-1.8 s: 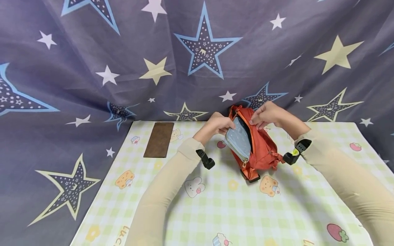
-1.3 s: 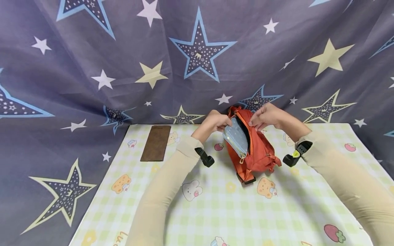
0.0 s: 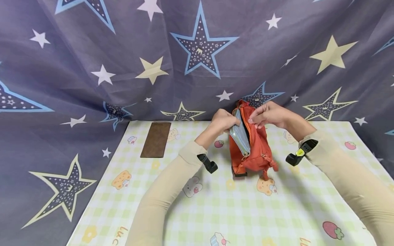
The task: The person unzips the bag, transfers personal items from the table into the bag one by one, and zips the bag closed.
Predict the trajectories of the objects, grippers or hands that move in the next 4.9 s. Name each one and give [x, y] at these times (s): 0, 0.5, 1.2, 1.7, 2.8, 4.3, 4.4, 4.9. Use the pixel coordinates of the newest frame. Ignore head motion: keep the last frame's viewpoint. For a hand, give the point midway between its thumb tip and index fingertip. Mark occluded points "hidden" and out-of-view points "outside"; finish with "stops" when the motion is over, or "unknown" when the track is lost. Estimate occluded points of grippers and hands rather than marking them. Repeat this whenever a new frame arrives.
light blue zip wallet: [240, 134] [238, 135] [227, 135] [228, 135] [242, 140] [243, 135] stops
left hand: [230, 124] [230, 123] [217, 126] [218, 125] [233, 128] [236, 131] [237, 132] [240, 132]
right hand: [243, 122] [248, 126] [251, 123] [253, 128] [247, 140] [249, 140] [249, 139] [247, 137]

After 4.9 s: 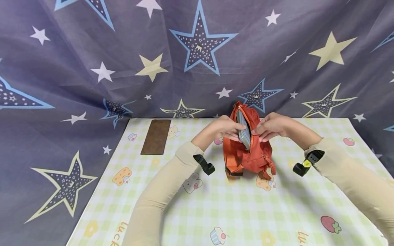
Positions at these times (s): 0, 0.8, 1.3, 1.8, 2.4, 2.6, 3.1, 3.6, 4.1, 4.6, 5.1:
left hand: [239, 129] [241, 135] [240, 141] [237, 145] [230, 147] [230, 147] [233, 145] [228, 147] [229, 146] [219, 131] [168, 112]
right hand: [246, 133] [246, 131] [247, 130] [248, 133] [245, 132] [245, 133] [243, 131] [248, 125] [247, 126] [245, 128] [243, 129]

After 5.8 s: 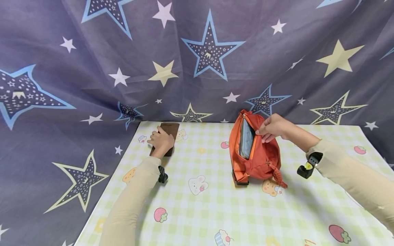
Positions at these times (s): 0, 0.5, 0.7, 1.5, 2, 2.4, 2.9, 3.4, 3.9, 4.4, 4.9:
brown leather wallet: [166, 139] [166, 139] [166, 139] [167, 139] [168, 138] [172, 137] [175, 138] [187, 134] [208, 131] [226, 138] [237, 143]
left hand: [160, 130] [161, 131] [161, 132] [162, 135] [158, 135] [161, 133] [164, 135] [173, 131] [193, 125] [213, 128] [224, 133]

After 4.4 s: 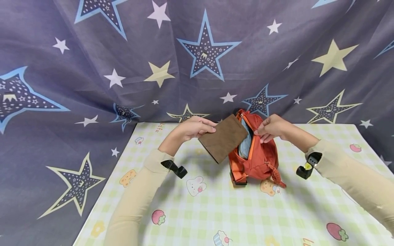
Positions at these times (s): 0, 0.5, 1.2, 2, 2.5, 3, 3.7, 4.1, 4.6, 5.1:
brown leather wallet: [223, 139] [233, 144] [236, 146] [242, 143] [242, 143] [244, 141] [244, 141] [245, 140] [244, 138] [244, 137]
left hand: [211, 128] [221, 133] [222, 136] [231, 136] [228, 138] [232, 137] [232, 142] [234, 138] stops

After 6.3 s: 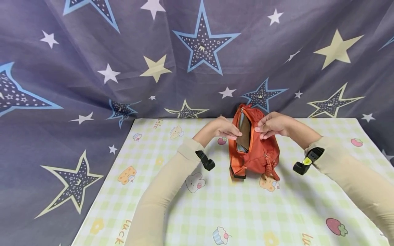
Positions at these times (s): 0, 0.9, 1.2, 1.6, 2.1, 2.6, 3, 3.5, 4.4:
left hand: [235, 134] [240, 133] [240, 134] [240, 136] [242, 135] [244, 137] [243, 134] stops

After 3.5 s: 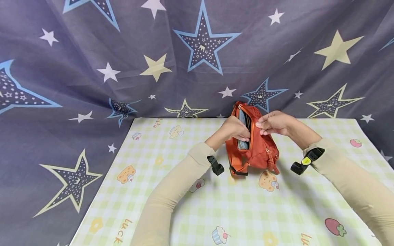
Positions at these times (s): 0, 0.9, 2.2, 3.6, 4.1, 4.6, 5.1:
orange waist bag: [255, 141] [255, 142] [253, 146] [252, 145] [249, 140] [235, 128] [230, 131]
light blue zip wallet: [243, 131] [243, 131] [243, 131] [240, 132] [243, 124] [235, 112] [231, 120]
left hand: [245, 136] [244, 133] [233, 113] [243, 154] [227, 142] [210, 117] [205, 123]
right hand: [250, 125] [249, 126] [244, 141] [235, 116] [250, 114] [253, 114] [246, 121]

